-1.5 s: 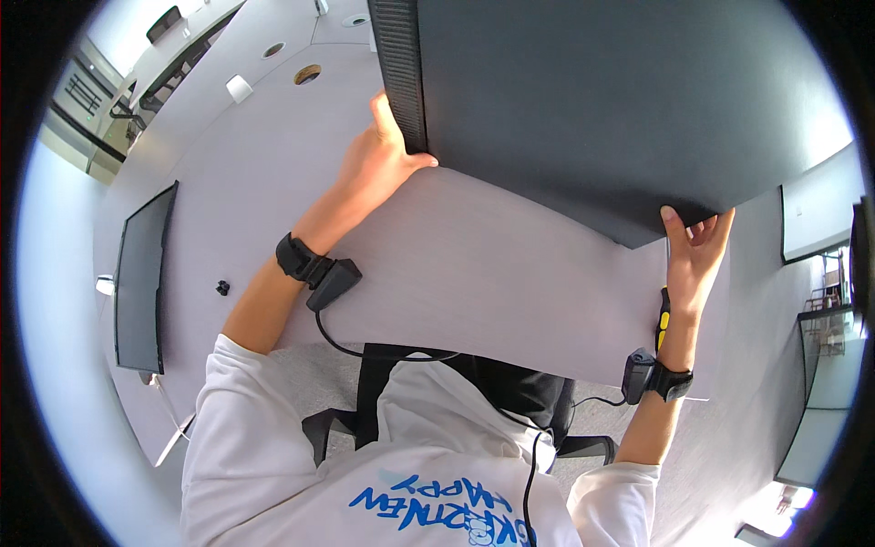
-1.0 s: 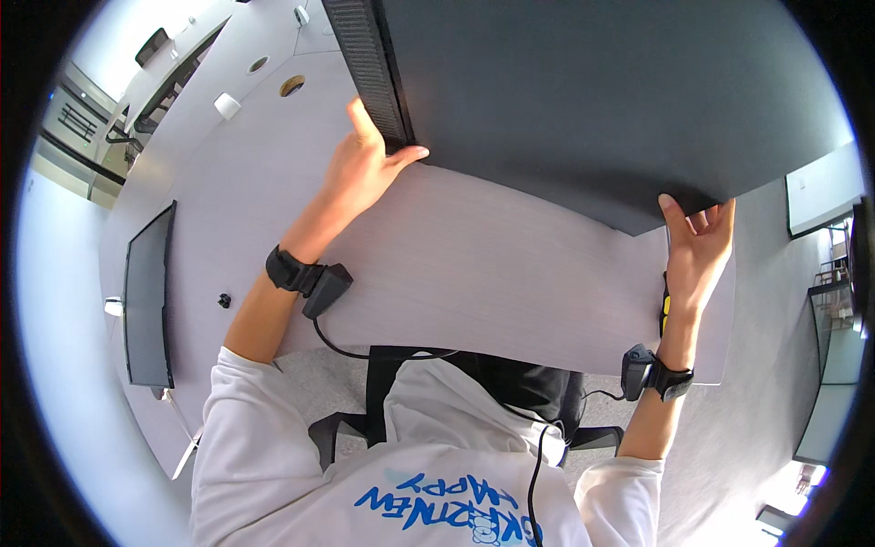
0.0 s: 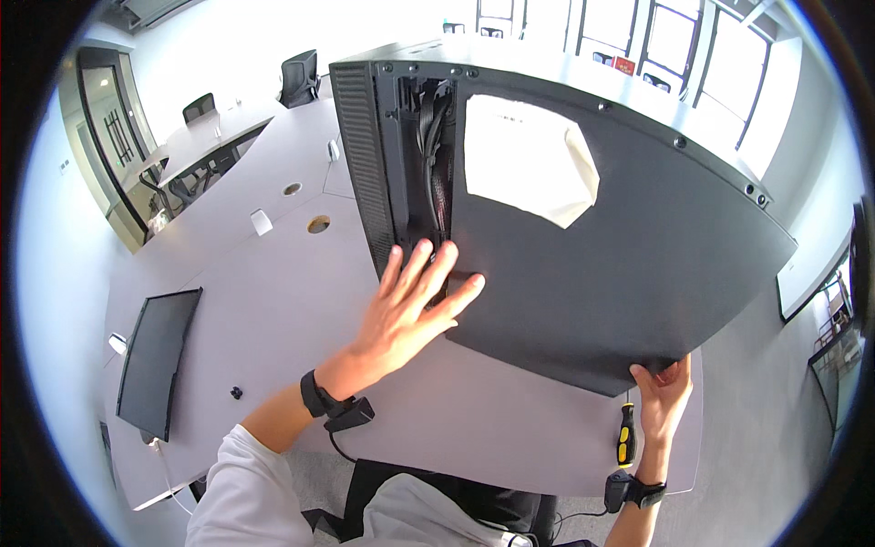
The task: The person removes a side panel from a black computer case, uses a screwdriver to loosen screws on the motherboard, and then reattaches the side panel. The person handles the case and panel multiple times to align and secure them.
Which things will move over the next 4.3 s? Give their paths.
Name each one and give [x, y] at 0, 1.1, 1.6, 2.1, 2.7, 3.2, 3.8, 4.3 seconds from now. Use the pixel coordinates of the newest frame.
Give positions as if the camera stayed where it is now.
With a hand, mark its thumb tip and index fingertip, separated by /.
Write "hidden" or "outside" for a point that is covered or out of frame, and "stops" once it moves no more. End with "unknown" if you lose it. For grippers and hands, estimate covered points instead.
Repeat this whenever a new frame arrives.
black computer side panel with white paper label: [608, 246] [622, 266] [631, 261] [620, 276] [644, 259] [639, 267] [623, 257] [624, 250]
left hand: [449, 322]/[482, 279] [499, 313]/[504, 227] [504, 308]/[525, 220] [491, 281]/[526, 207] [508, 308]/[566, 218] [528, 281]/[616, 196] [505, 260]/[569, 147] [498, 250]/[557, 133]
right hand: [635, 365]/[670, 329] [646, 379]/[679, 336] [653, 378]/[689, 339] [670, 373]/[699, 336] [659, 377]/[698, 339] [657, 374]/[694, 336] [649, 371]/[686, 328] [647, 370]/[688, 329]

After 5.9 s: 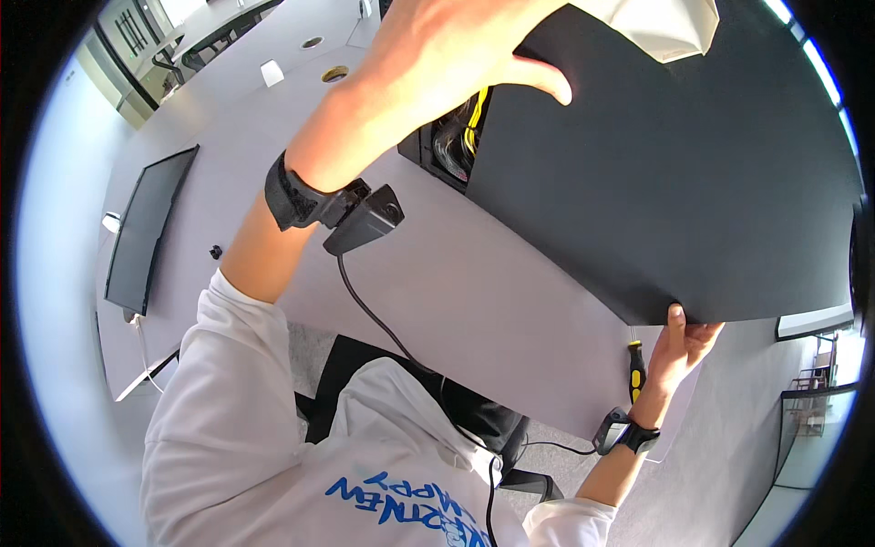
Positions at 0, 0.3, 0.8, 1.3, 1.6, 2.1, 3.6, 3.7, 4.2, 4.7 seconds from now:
black computer side panel with white paper label: [663, 164] [665, 165] [662, 158] [655, 154] [653, 156] [654, 150] [674, 155] [673, 154] [665, 139] [650, 134]

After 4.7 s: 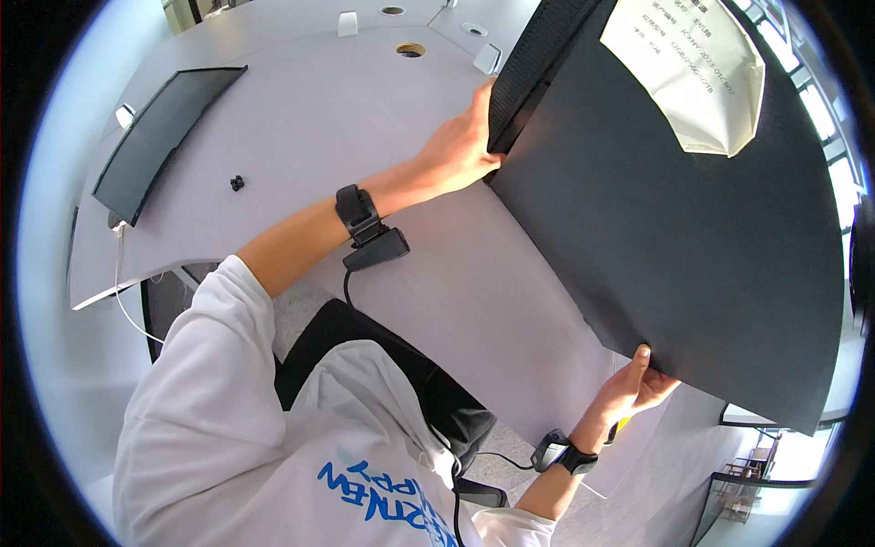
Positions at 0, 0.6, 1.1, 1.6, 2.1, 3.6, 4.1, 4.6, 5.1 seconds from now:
black computer side panel with white paper label: [670, 212] [670, 203] [677, 186] [671, 192] [668, 192] [662, 189] [662, 210] [650, 221] [660, 170]
left hand: [497, 152]/[495, 81] [529, 128]/[514, 19] [546, 107]/outside [537, 108]/[550, 28] [524, 107]/[525, 64] [531, 112]/[523, 76] [523, 87]/[526, 55] [529, 89]/[531, 54] [537, 104]/[522, 80]
right hand: [642, 348]/[677, 345] [638, 342]/[675, 338] [630, 338]/[666, 331] [631, 338]/[665, 330] [628, 338]/[661, 329] [618, 329]/[663, 326] [626, 316]/[658, 335] stops

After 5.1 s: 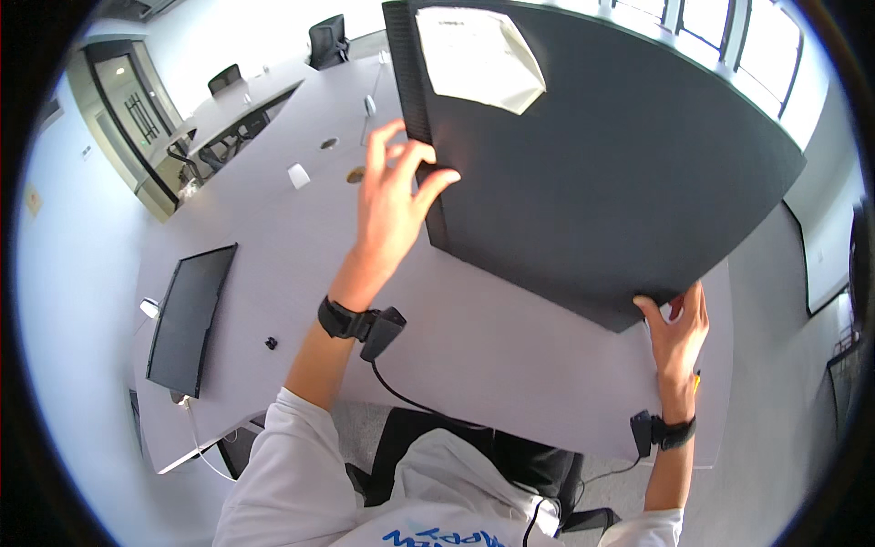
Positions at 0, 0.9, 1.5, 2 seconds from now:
black computer side panel with white paper label: [581, 157] [602, 163] [594, 162] [590, 158]
left hand: [454, 175]/[430, 165] [424, 31]/outside [433, 34]/[453, 2] [435, 31]/[456, 5]
right hand: [636, 294]/[675, 295] [633, 302]/[673, 270] [639, 311]/[669, 298] [726, 289]/[751, 253]

